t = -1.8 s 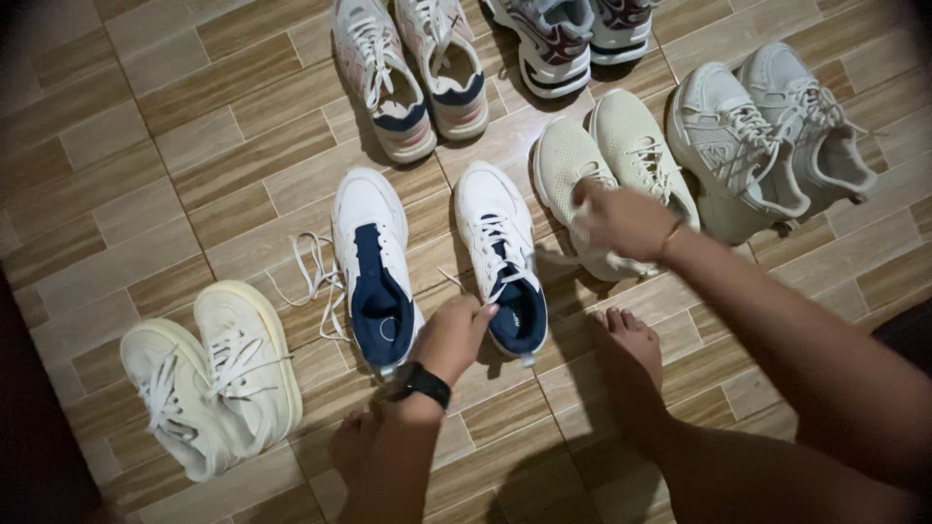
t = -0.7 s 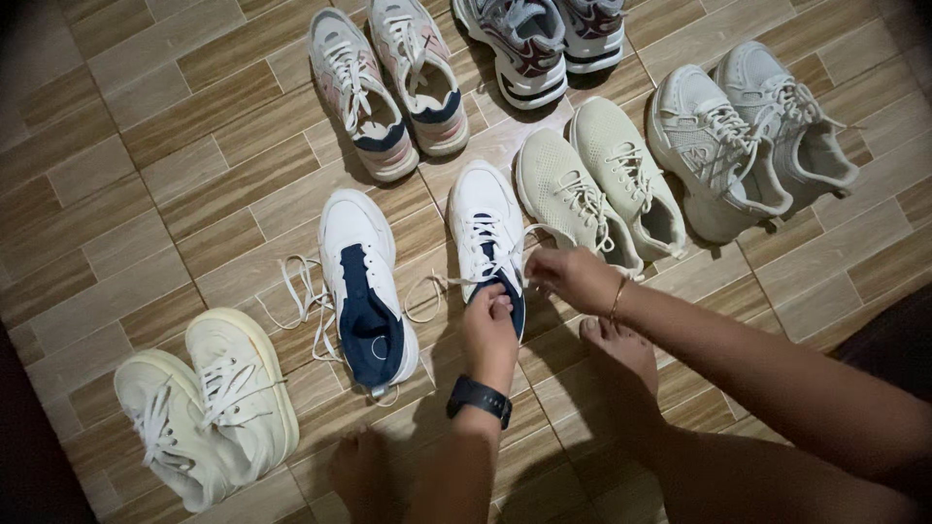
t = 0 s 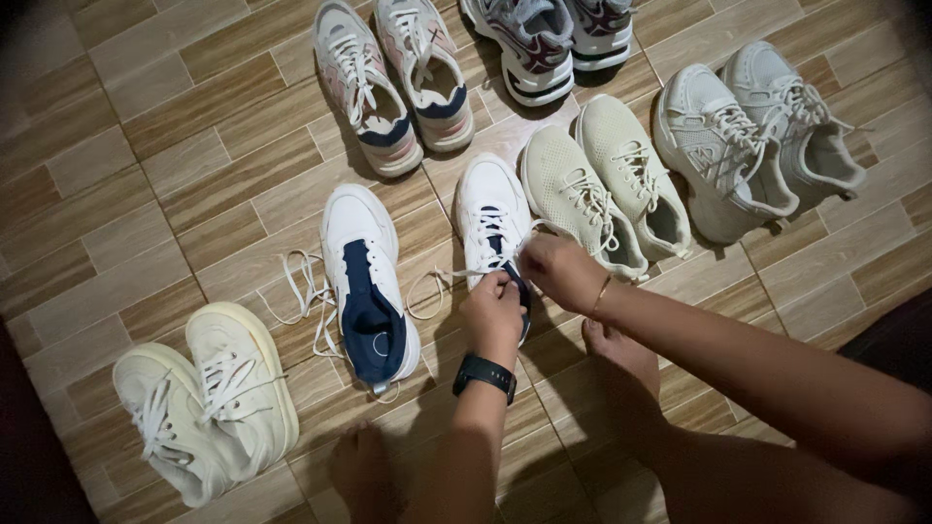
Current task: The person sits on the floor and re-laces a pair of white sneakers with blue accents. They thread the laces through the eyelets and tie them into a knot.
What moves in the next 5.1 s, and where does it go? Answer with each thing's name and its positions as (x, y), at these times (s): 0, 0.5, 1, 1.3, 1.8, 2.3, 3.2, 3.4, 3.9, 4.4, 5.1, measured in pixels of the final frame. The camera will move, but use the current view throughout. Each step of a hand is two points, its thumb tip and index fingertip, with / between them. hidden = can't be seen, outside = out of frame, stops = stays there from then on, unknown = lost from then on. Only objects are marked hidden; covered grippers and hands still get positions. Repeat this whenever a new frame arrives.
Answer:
white sneaker with navy lining: (492, 240) (493, 240) (493, 253) (499, 252) (490, 255) (490, 256) (489, 260) (484, 261) (485, 254) (486, 253) (463, 259)
white shoelace: (492, 262) (492, 259) (487, 261) (471, 284) (487, 262) (483, 261) (475, 288) (464, 278) (466, 259) (452, 275) (439, 292)
left hand: (512, 283)/(510, 280) (517, 280)/(515, 281) (439, 264)/(441, 262) (354, 287)/(360, 297) (482, 294)/(465, 284) (469, 279)/(463, 259) (446, 305)/(447, 312) (412, 279)/(414, 279) (436, 251)/(434, 272) (402, 262)/(404, 279) (392, 276)/(400, 303)
right hand: (523, 270)/(527, 265) (525, 299)/(541, 284) (521, 293)/(539, 290) (530, 287)/(548, 286) (516, 290)/(537, 273) (514, 294)/(533, 283) (510, 275)/(524, 279) (498, 289)/(504, 287) (440, 331)/(430, 313) (457, 325)/(456, 306) (445, 346)/(429, 289)

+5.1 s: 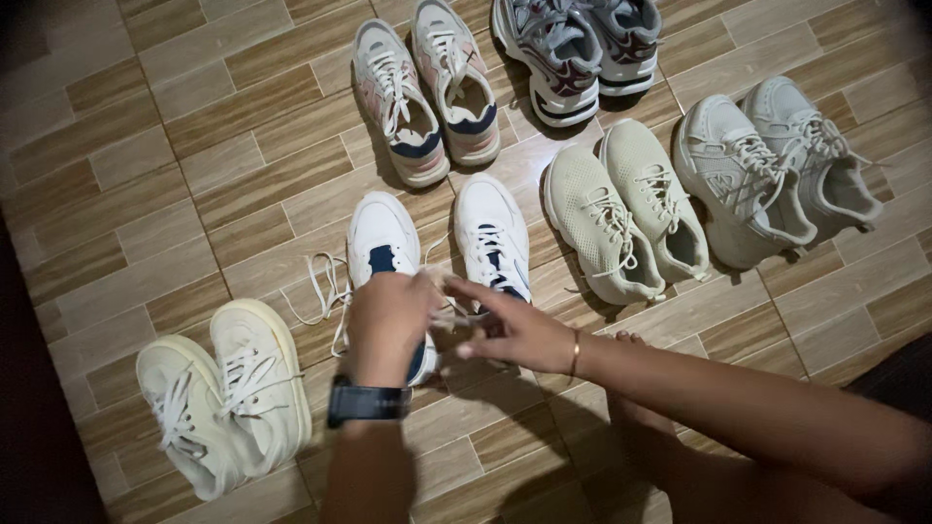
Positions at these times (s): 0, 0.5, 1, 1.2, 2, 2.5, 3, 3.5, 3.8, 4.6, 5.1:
white shoelace: (463, 295) (467, 301) (485, 268) (482, 289) (481, 282) (483, 282) (518, 296) (555, 280) (527, 290) (494, 269) (508, 289)
left hand: (418, 277)/(424, 305) (379, 284)/(371, 303) (486, 284)/(485, 283) (468, 296)/(461, 296) (469, 290)/(462, 292) (480, 296)/(471, 284) (499, 320)/(479, 298) (495, 309)/(482, 276) (486, 290)/(478, 283) (492, 298)/(484, 300) (504, 302)/(490, 292)
right hand: (467, 350)/(453, 293) (536, 311)/(538, 336) (487, 300)/(495, 300) (499, 291)/(503, 294) (493, 301)/(489, 299) (493, 300)/(496, 299) (597, 302)/(603, 302) (734, 206)/(746, 220) (631, 254)/(634, 258) (521, 306)/(513, 293) (550, 301)/(558, 295)

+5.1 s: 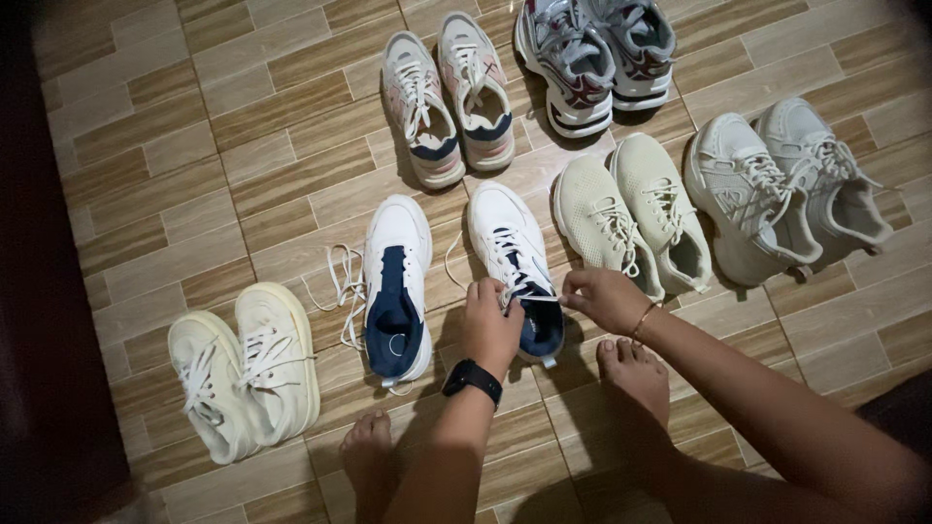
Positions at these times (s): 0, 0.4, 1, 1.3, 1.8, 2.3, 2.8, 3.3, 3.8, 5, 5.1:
white shoelace: (521, 287) (524, 285) (548, 266) (528, 266) (521, 246) (525, 254) (528, 280) (522, 277) (525, 279) (518, 251) (520, 252)
left hand: (516, 299)/(503, 288) (518, 309)/(499, 313) (546, 286)/(538, 285) (527, 254)/(515, 259) (532, 279)/(548, 262) (513, 271)/(519, 253) (460, 298)/(449, 294) (526, 316)/(502, 303) (509, 294)/(506, 296) (519, 257)/(527, 246) (520, 251)/(529, 245)
right hand: (562, 301)/(570, 296) (565, 290)/(577, 296) (586, 239)/(583, 256) (573, 291)/(575, 301) (535, 242)/(530, 264) (546, 253)/(549, 256) (628, 237)/(632, 227) (547, 283)/(548, 275) (547, 273)/(551, 296) (527, 255)/(526, 243) (525, 254)/(529, 236)

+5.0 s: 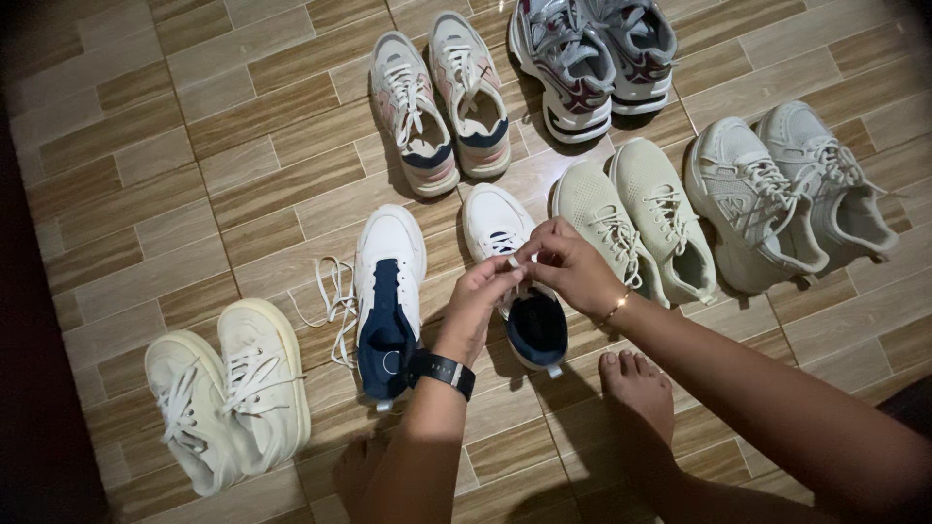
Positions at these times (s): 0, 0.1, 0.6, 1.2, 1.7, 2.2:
white shoelace: (514, 266) (516, 268) (521, 276) (517, 280) (513, 290) (511, 314)
left hand: (515, 273)/(523, 261) (516, 267)/(525, 261) (511, 279)/(517, 264) (482, 294)/(477, 289) (463, 311)/(449, 303) (426, 329)/(402, 321)
right hand: (523, 271)/(522, 259) (522, 270)/(525, 251) (534, 257)/(523, 278) (561, 256)/(559, 266) (565, 271)/(571, 266) (476, 329)/(475, 286)

